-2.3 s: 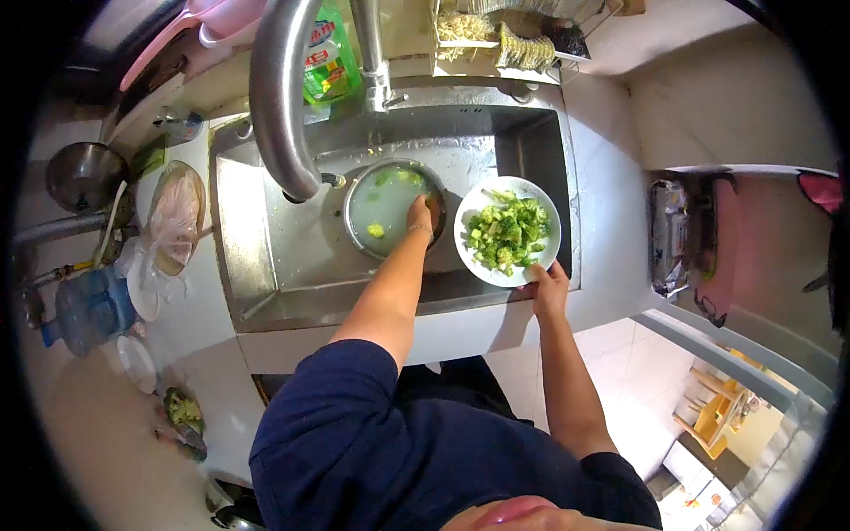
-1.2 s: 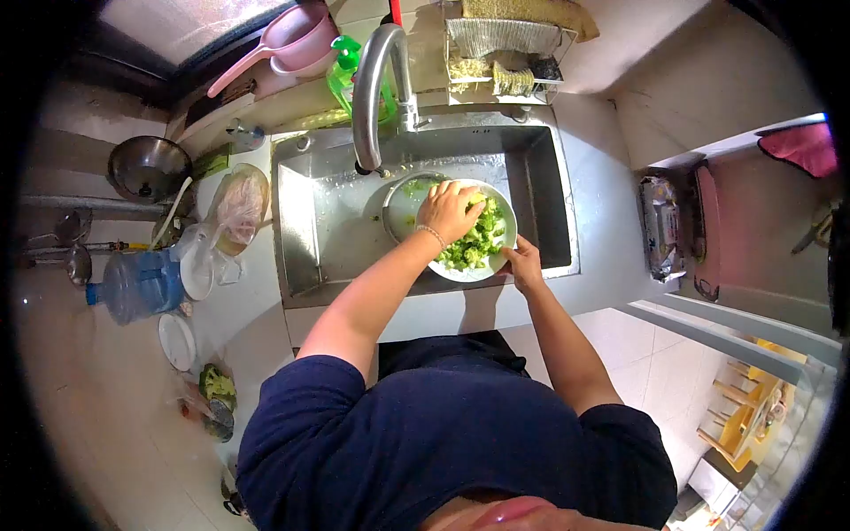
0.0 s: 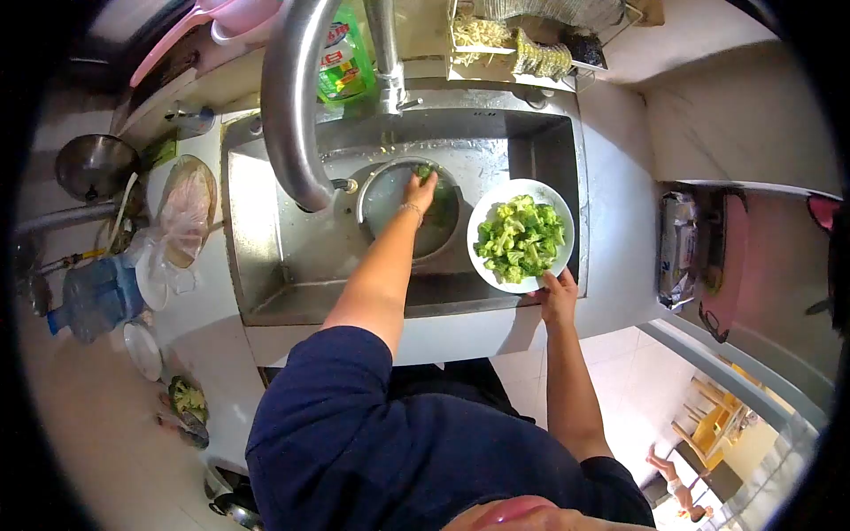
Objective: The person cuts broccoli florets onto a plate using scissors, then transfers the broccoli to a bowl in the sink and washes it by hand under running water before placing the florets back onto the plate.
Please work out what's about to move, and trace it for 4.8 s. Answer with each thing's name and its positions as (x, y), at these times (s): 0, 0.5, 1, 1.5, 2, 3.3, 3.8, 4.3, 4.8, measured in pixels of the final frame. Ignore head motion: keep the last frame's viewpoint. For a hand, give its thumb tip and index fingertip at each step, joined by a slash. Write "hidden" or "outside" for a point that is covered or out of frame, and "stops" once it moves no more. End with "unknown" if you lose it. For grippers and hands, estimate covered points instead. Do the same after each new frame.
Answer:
white round plate: (521, 235) (518, 239) (513, 238) (463, 259) (474, 265) (531, 247) (550, 258) (529, 262) (535, 259)
pile of broccoli florets: (519, 238) (516, 242) (512, 241) (477, 272) (483, 275) (531, 250) (550, 260) (532, 264) (534, 261)
left hand: (436, 174)/(427, 174) (439, 196)/(436, 196) (394, 199)/(394, 203) (510, 250)/(505, 231) (513, 252)/(514, 209) (369, 245)/(359, 242) (408, 225)/(408, 217) (529, 256)/(535, 237) (389, 243)/(382, 242)
right hand: (546, 272)/(548, 260) (544, 274)/(546, 262) (545, 274)/(545, 259) (516, 280)/(511, 260) (526, 285)/(521, 263) (564, 286)/(565, 271) (574, 298)/(576, 284) (562, 294)/(561, 277) (564, 296)/(565, 281)

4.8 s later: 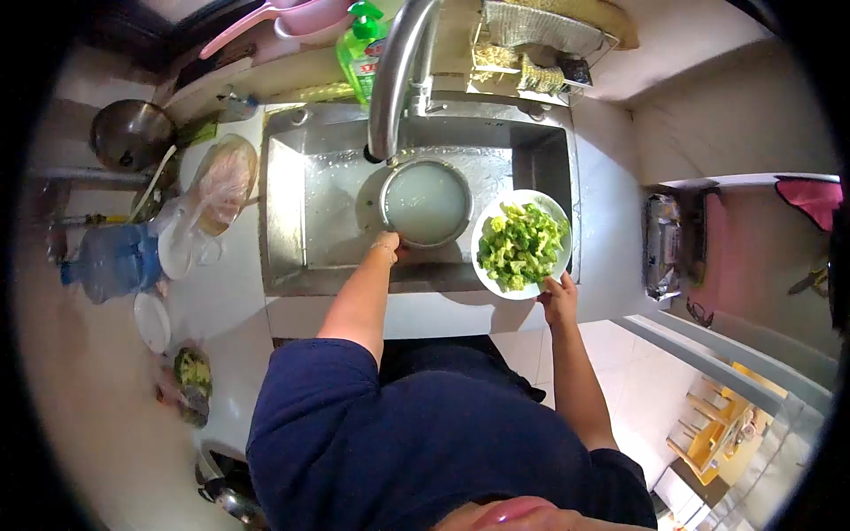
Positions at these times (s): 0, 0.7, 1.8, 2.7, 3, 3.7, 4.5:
stainless steel bowl: (426, 203) (398, 176) (411, 192) (417, 189) (417, 189) (409, 182) (402, 192)
left hand: (398, 231)/(393, 230) (392, 191)/(387, 186) (381, 223)/(372, 215) (387, 160)/(394, 156) (390, 148)/(397, 148) (385, 203)/(382, 198) (382, 224)/(379, 219)

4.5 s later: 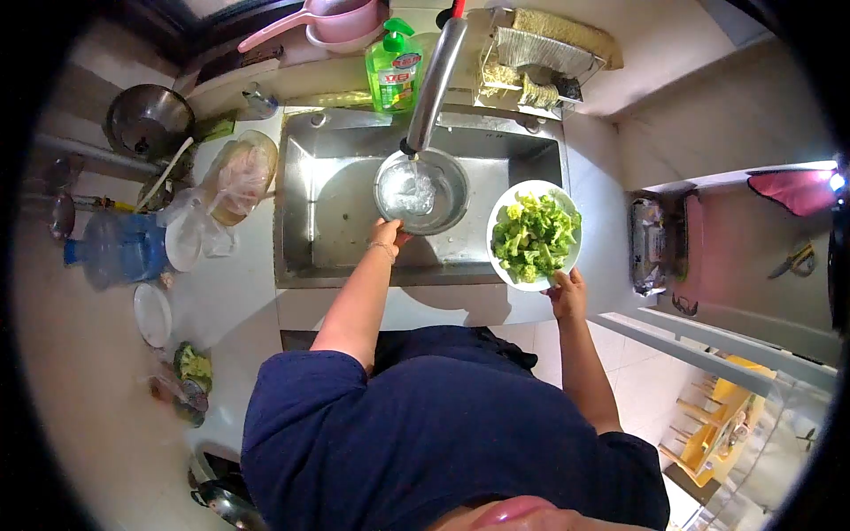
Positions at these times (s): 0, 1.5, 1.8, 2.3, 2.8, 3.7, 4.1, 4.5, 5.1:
white round plate: (534, 235) (536, 233) (536, 234) (540, 239) (507, 234) (440, 213) (443, 207) (470, 217) (597, 274)
stainless steel bowl: (421, 191) (335, 199) (400, 215) (411, 194) stops
pile of broccoli florets: (534, 236) (535, 231) (539, 232) (545, 244) (508, 238) (417, 204) (411, 199) stops
left hand: (399, 220)/(397, 216) (316, 223)/(309, 227) (369, 236)/(360, 244) (391, 221)/(389, 219) (395, 245)/(395, 239) (343, 271)/(347, 266) (343, 265)/(347, 259) (339, 261)/(344, 254) (351, 250)/(356, 245)
right hand: (557, 272)/(559, 259) (557, 270)/(558, 259) (557, 270)/(558, 263) (560, 276)/(563, 267) (539, 262)/(537, 251) (464, 205)/(464, 209) (475, 194)/(477, 196) (504, 226)/(505, 224) (583, 302)/(585, 298)

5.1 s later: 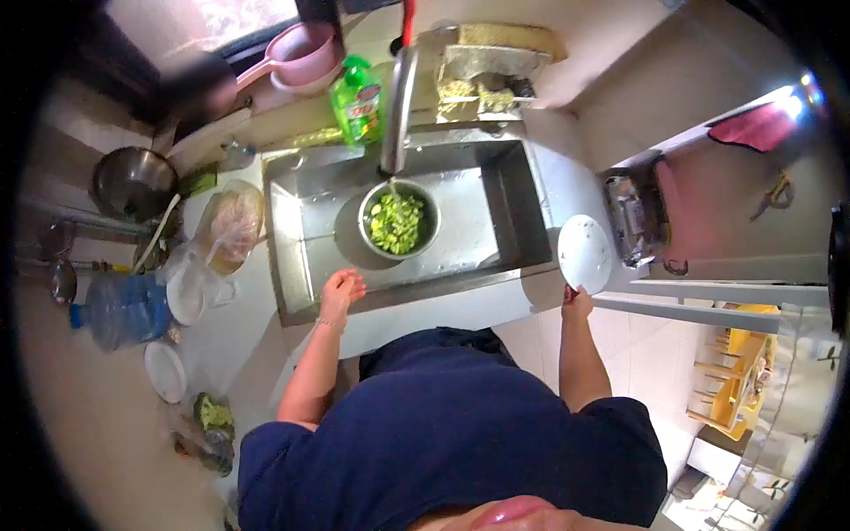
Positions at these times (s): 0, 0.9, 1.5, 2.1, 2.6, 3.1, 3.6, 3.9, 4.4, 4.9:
white round plate: (584, 255) (592, 234) stops
left hand: (350, 276)/(354, 272) (424, 326)/(421, 319) (412, 312)/(409, 304) (390, 320)/(385, 313) (394, 310)/(389, 303) (389, 318)/(385, 312) (390, 336)/(381, 329) (370, 325)/(365, 318) (380, 314)/(374, 307) (373, 318)/(370, 311)
right hand: (577, 285)/(579, 281) (593, 278)/(593, 274) (739, 191)/(747, 182) (797, 136)/(804, 123) (796, 130)/(799, 116) (796, 126)/(797, 111) (753, 152)/(759, 141) (747, 166)/(755, 157) (789, 139)/(799, 134) (787, 134)/(799, 124)

